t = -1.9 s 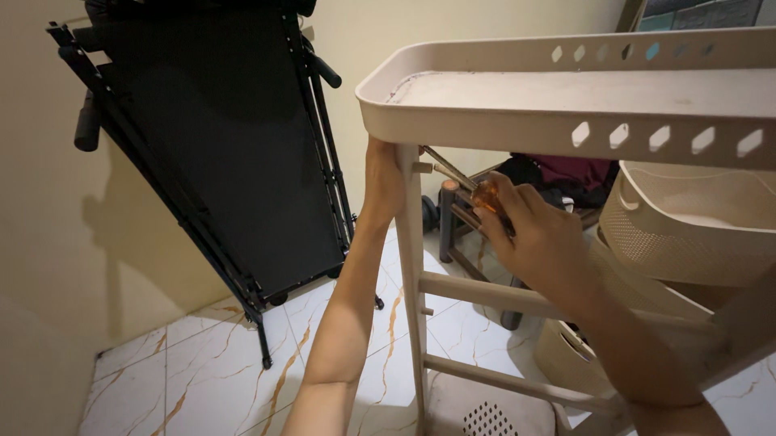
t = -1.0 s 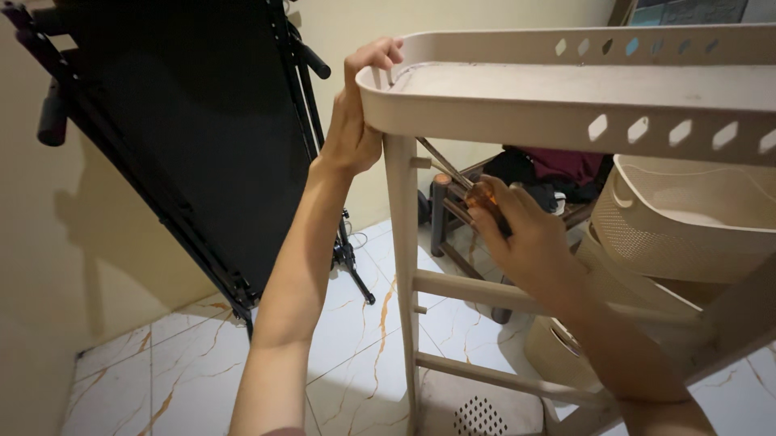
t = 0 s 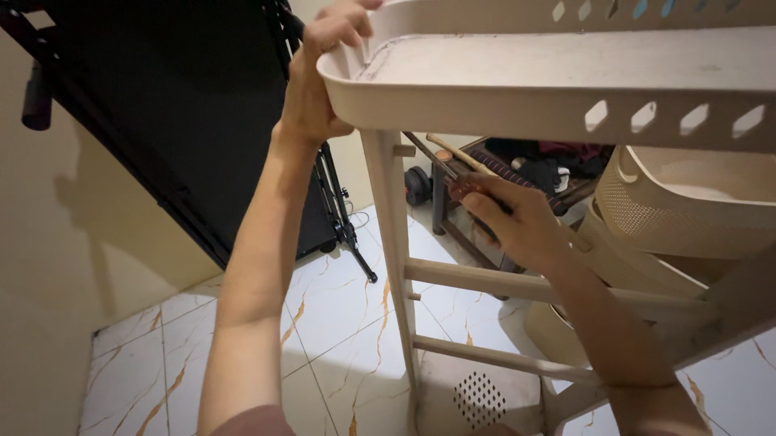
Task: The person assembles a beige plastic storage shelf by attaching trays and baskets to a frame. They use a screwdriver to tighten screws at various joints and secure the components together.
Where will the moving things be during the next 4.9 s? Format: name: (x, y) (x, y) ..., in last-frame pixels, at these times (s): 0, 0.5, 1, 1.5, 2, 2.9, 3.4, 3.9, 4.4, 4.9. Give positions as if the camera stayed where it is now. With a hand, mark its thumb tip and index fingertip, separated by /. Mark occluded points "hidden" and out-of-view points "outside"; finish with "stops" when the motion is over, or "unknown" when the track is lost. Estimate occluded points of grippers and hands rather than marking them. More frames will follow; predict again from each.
screwdriver with amber and black handle: (463, 185) (464, 175) (462, 183) (444, 184) (454, 169) (455, 161) (440, 164) (428, 165) (415, 184) (421, 180)
beige plastic shelf tray: (570, 70) (566, 58) (565, 79) (569, 61) (553, 61) (537, 59) (533, 57) (524, 70) (504, 87) (502, 85)
beige plastic shelf frame: (540, 291) (541, 284) (527, 297) (529, 294) (545, 284) (533, 282) (532, 279) (519, 282) (521, 285) (519, 279)
left hand: (382, 87)/(353, 44) (374, 74)/(350, 48) (375, 104)/(358, 61) (363, 79)/(355, 35) (335, 78)/(334, 53) (337, 82)/(335, 47) (336, 92)/(327, 44) (317, 95)/(313, 54) (298, 85)/(299, 69) (337, 83)/(334, 85)
right hand: (468, 199)/(460, 186) (469, 189)/(463, 174) (463, 202)/(474, 164) (450, 191)/(432, 195) (453, 182)/(455, 160) (449, 179)/(468, 145) (439, 168)/(440, 152) (426, 180)/(432, 161) (421, 191)/(406, 192) (430, 183)/(413, 190)

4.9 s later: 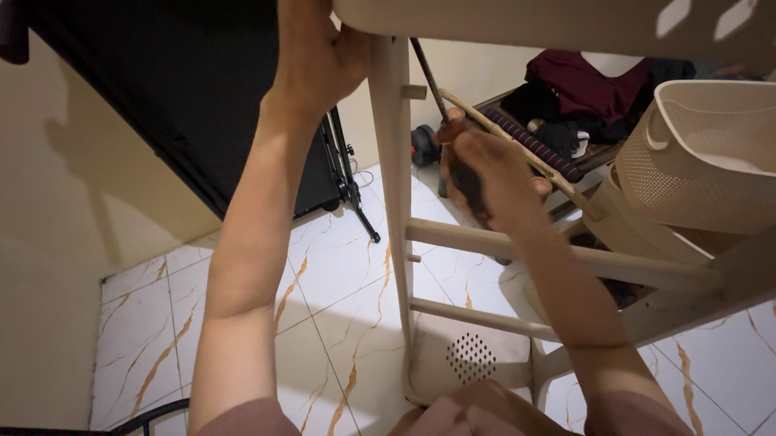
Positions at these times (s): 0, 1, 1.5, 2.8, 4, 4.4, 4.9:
screwdriver with amber and black handle: (453, 133) (462, 187) (512, 326) (454, 215) (454, 215) (454, 215) (599, 266)
beige plastic shelf tray: (570, 24) (572, 32) (572, 32) (599, 196) (557, 172) (571, 162) hidden
beige plastic shelf frame: (546, 254) (547, 271) (558, 318) (442, 344) (432, 338) (447, 344) (461, 351)
left hand: (369, 4)/(365, 6) (341, 37)/(361, 53) (419, 134)/(416, 127) (407, 230)/(385, 182) (373, 253)/(371, 187) (397, 242)/(370, 192) (393, 284)/(352, 209)
right hand: (463, 139)/(442, 144) (455, 203)/(465, 177) (493, 344)/(499, 302) (331, 190)/(368, 199) (367, 185)/(395, 198) (338, 193)/(401, 211) (643, 286)/(623, 233)

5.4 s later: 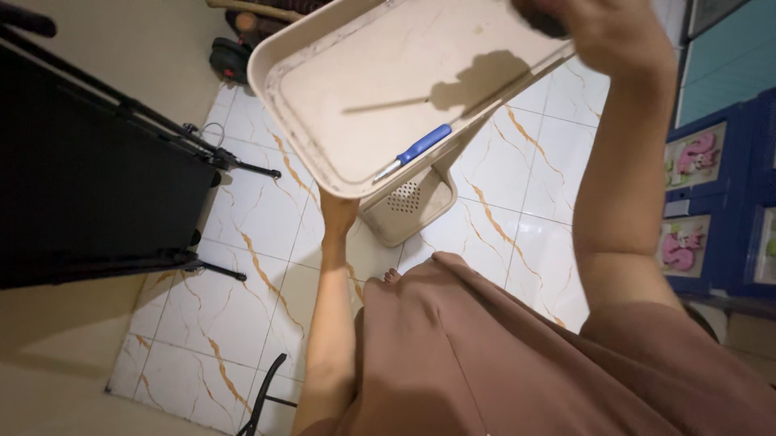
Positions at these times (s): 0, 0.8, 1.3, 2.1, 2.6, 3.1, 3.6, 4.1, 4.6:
screwdriver with amber and black handle: (536, 15) (724, 101) outside (494, 90) (550, 106) (564, 126) (571, 120) (574, 115) (560, 105)
beige plastic shelf frame: (412, 200) (450, 214) (462, 221) (513, 200) (513, 200) (525, 195) (505, 196) stops
left hand: (368, 181)/(331, 159) (486, 232)/(444, 204) (472, 253)/(467, 225) (492, 75)/(502, 73) (578, 49)/(593, 49) (662, 38)/(684, 47) (641, 45)/(648, 75) unknown
right hand: outside/(539, 21) (758, 86)/(742, 73) outside (501, 110)/(503, 105) (548, 118)/(549, 117) (554, 127)/(563, 125) (559, 113)/(569, 111) (560, 109)/(569, 106) (551, 98)/(558, 98)

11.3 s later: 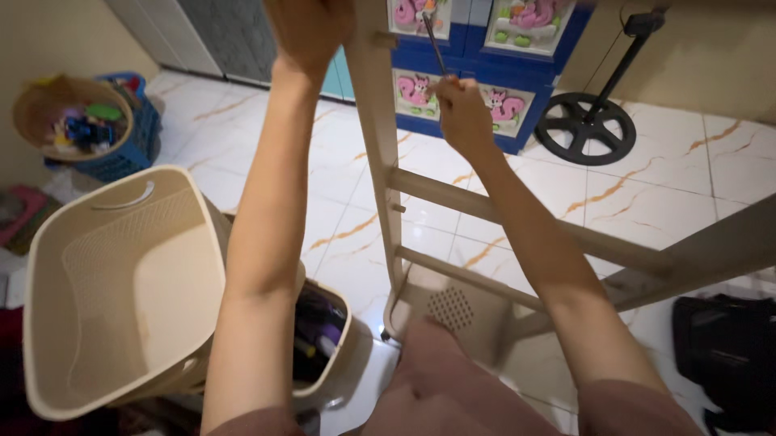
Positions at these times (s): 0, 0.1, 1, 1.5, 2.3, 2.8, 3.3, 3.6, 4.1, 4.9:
screwdriver with amber and black handle: (447, 82) (453, 72) hidden hidden hidden outside (726, 101) hidden hidden (199, 209)
beige plastic shelf frame: hidden hidden (566, 222) (580, 219) (590, 208) (584, 229) (574, 240) stops
right hand: (440, 96)/(436, 84) (443, 95)/(436, 89) outside outside outside (389, 6)/outside (737, 36)/outside unknown

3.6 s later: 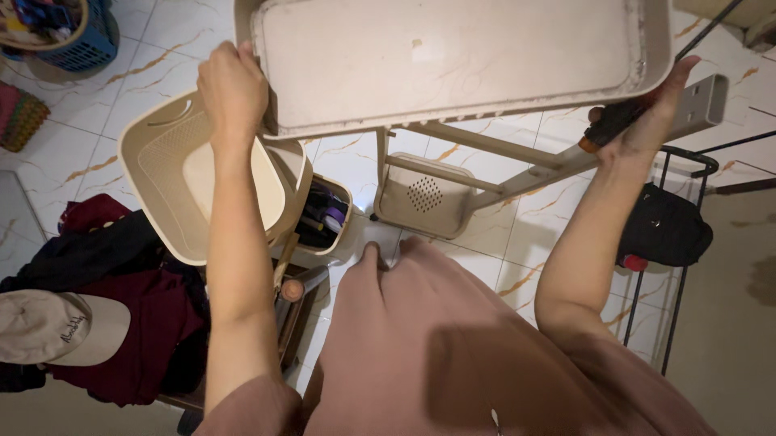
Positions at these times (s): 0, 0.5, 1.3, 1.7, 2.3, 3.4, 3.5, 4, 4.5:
screwdriver with amber and black handle: (637, 103) (536, 67) (256, 144) (257, 151) (285, 140) (456, 178) (462, 182) (435, 189) (405, 163)
beige plastic shelf tray: (451, 55) (315, 127) (157, 237) (169, 228) (159, 222) (200, 206) stops
beige plastic shelf frame: (491, 148) (491, 148) (491, 148) (491, 148) (491, 148) (491, 148) (464, 142) (457, 134) (443, 112)
left hand: (244, 43)/(244, 64) outside/(6, 230) (94, 348)/(89, 343) (108, 323)/(103, 320) (84, 317)/(57, 331) (376, 127)/(351, 108) (381, 123)/(358, 106) (359, 116)/(343, 104) (354, 122)/(343, 115)
right hand: (689, 72)/(630, 70) outside/(533, 10) (252, 158)/(246, 148) (249, 161)/(247, 152) (271, 150)/(275, 132) (446, 187)/(448, 175) (450, 190)/(449, 177) (429, 195)/(429, 181) (405, 168)/(401, 156)

